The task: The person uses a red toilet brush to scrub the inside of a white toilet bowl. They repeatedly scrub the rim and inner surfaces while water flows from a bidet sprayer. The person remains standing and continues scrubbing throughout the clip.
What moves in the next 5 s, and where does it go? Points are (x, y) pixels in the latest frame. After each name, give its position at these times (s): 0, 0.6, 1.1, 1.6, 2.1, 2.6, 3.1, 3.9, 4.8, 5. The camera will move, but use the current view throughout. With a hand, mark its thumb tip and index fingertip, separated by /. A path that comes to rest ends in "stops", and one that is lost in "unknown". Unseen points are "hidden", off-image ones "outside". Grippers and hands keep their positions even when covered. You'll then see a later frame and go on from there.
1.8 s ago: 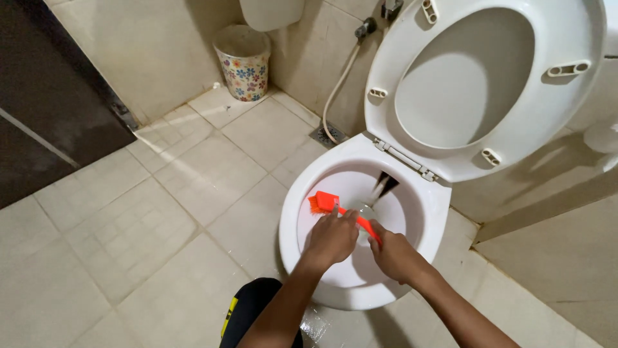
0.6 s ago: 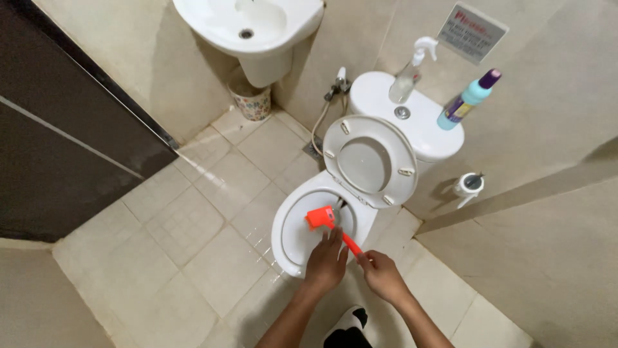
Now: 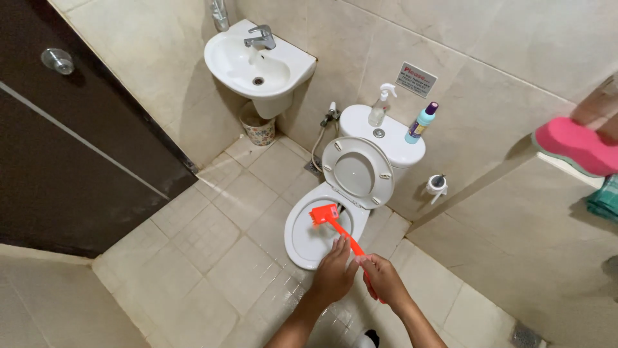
red toilet brush: (349, 240) (366, 240) (341, 211) (313, 211) (311, 217) (312, 219) (295, 226) (286, 226) (300, 235) (318, 244)
left hand: (357, 261)/(346, 239) (375, 269)/(366, 250) (347, 239)/(340, 222) (321, 231)/(309, 217) (328, 229)/(313, 221) (327, 227)/(312, 220) (305, 233)/(294, 226) (297, 236)/(289, 228) (310, 247)/(301, 235) (331, 257)/(321, 245)
right hand: (359, 257)/(359, 271) (376, 261)/(369, 266) (353, 226)/(347, 233) (324, 217)/(325, 225) (328, 223)/(336, 235) (331, 225)/(338, 231) (312, 232)/(316, 239) (304, 235)/(306, 245) (313, 240)/(318, 249) (333, 248)/(340, 256)

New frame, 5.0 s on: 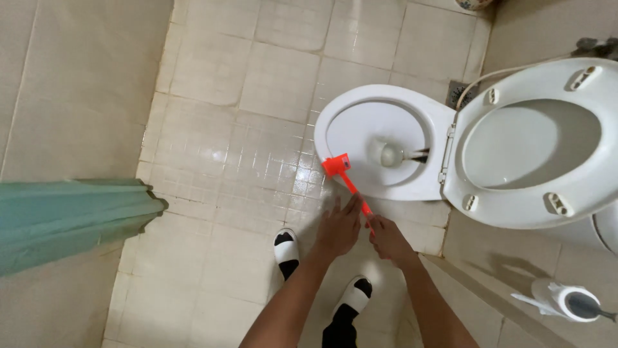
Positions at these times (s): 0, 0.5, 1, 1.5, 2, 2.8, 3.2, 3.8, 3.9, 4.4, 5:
red toilet brush: (356, 194) (419, 236) (383, 236) (411, 235) (397, 241) (420, 243) (425, 235) (421, 229) (415, 237) (393, 234) (358, 218)
left hand: (358, 221)/(359, 199) (423, 265)/(422, 240) (384, 262)/(388, 240) (414, 266)/(414, 242) (400, 272)/(403, 246) (421, 275)/(425, 251) (422, 261)/(427, 239) (419, 252)/(422, 232) (415, 264)/(417, 240) (398, 258)/(397, 237) (362, 242)/(360, 221)
right hand: (369, 215)/(367, 229) (429, 262)/(421, 274) (389, 257)/(382, 268) (416, 264)/(407, 273) (403, 267)/(396, 280) (419, 276)/(411, 284) (425, 262)/(417, 276) (423, 252)/(413, 265) (419, 262)/(410, 274) (401, 255)/(394, 271) (370, 240)/(365, 256)

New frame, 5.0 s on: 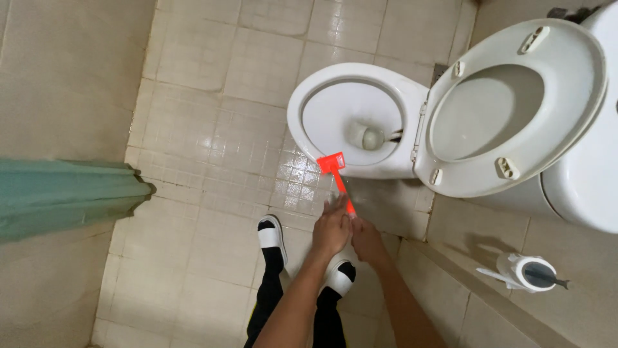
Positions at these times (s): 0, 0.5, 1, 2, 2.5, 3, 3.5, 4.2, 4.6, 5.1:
red toilet brush: (344, 193) (331, 171) (315, 134) (301, 107) (297, 140) (306, 160) (335, 191) (383, 206) (396, 213) (402, 218)
left hand: (346, 216)/(345, 195) (336, 194)/(333, 175) (318, 155)/(317, 135) (302, 125)/(304, 107) (296, 163)/(298, 145) (306, 179)/(307, 159) (336, 211)/(336, 191) (380, 228)/(384, 207) (390, 238)/(396, 218) (398, 244)/(402, 222)
right hand: (355, 215)/(351, 232) (342, 194)/(337, 211) (324, 153)/(320, 171) (306, 124)/(303, 143) (304, 164)/(303, 181) (312, 178)/(311, 193) (344, 212)/(343, 229) (385, 232)/(375, 241) (396, 239)/(386, 253) (404, 242)/(393, 257)

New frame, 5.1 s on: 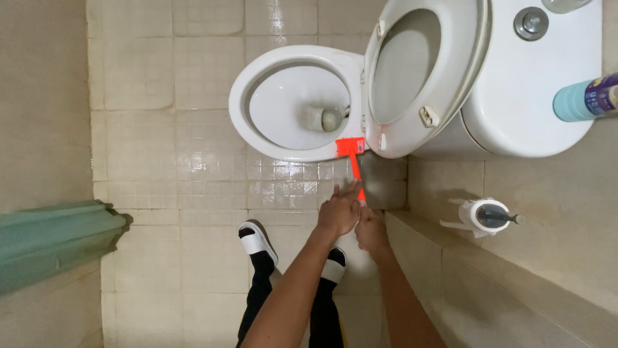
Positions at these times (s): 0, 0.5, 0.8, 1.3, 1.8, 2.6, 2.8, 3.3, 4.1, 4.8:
red toilet brush: (357, 177) (357, 175) (360, 165) (355, 175) (344, 178) (283, 168) (269, 157) (233, 119) (220, 81) (231, 61)
left hand: (356, 204)/(358, 182) (358, 199)/(359, 179) (356, 187)/(362, 166) (355, 200)/(358, 179) (345, 198)/(346, 180) (287, 189)/(286, 171) (274, 177)/(272, 159) (238, 138)/(237, 123) (221, 99)/(225, 85) (226, 77)/(237, 68)
right hand: (363, 201)/(355, 218) (361, 206)/(353, 216) (364, 197)/(361, 203) (361, 202)/(357, 216) (351, 202)/(351, 218) (295, 188)/(299, 209) (281, 176)/(284, 197) (243, 140)/(248, 160) (224, 99)/(222, 120) (228, 79)/(220, 97)

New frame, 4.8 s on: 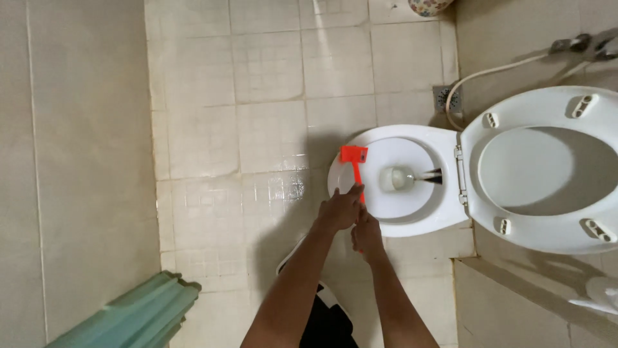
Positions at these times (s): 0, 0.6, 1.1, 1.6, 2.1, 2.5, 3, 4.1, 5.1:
red toilet brush: (359, 184) (369, 156) (352, 164) (362, 147) (367, 153) (405, 142) (367, 166) (345, 194) (351, 199)
left hand: (359, 203)/(361, 186) (363, 176)/(370, 159) (342, 184)/(351, 168) (346, 161)/(361, 152) (349, 166)/(365, 159) (389, 155)/(403, 147) (350, 176)/(365, 170) (332, 204)/(345, 196) (340, 210)/(351, 198)
right hand: (362, 205)/(353, 223) (366, 178)/(354, 189) (343, 182)/(329, 189) (350, 161)/(332, 171) (355, 165)/(334, 168) (393, 153)/(375, 160) (354, 179)/(335, 179) (339, 207)/(324, 214) (347, 213)/(331, 223)

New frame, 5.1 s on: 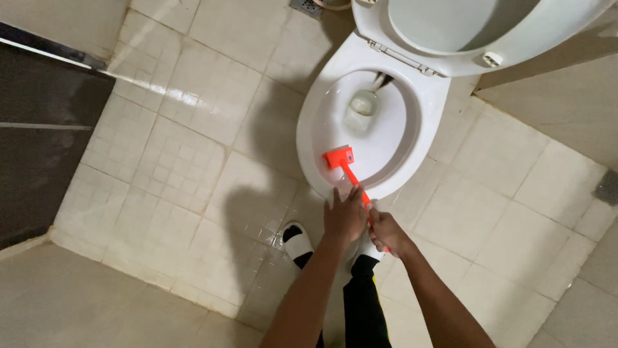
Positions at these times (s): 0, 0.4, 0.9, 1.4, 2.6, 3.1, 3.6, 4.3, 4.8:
red toilet brush: (358, 189) (359, 192) (353, 178) (353, 147) (373, 194) (362, 178) (374, 187) (383, 177) (400, 176)
left hand: (363, 208)/(358, 186) (363, 211)/(358, 189) (356, 195)/(353, 176) (356, 162)/(353, 144) (378, 212)/(371, 192) (372, 193)/(361, 175) (388, 205)/(375, 186) (395, 189)/(381, 173) (407, 185)/(391, 170)
right hand: (371, 205)/(370, 228) (372, 206)/(370, 230) (362, 193)/(360, 215) (363, 156)/(359, 181) (387, 205)/(392, 228) (376, 191)/(379, 209) (391, 197)/(402, 217) (401, 184)/(414, 203) (410, 182)/(425, 197)

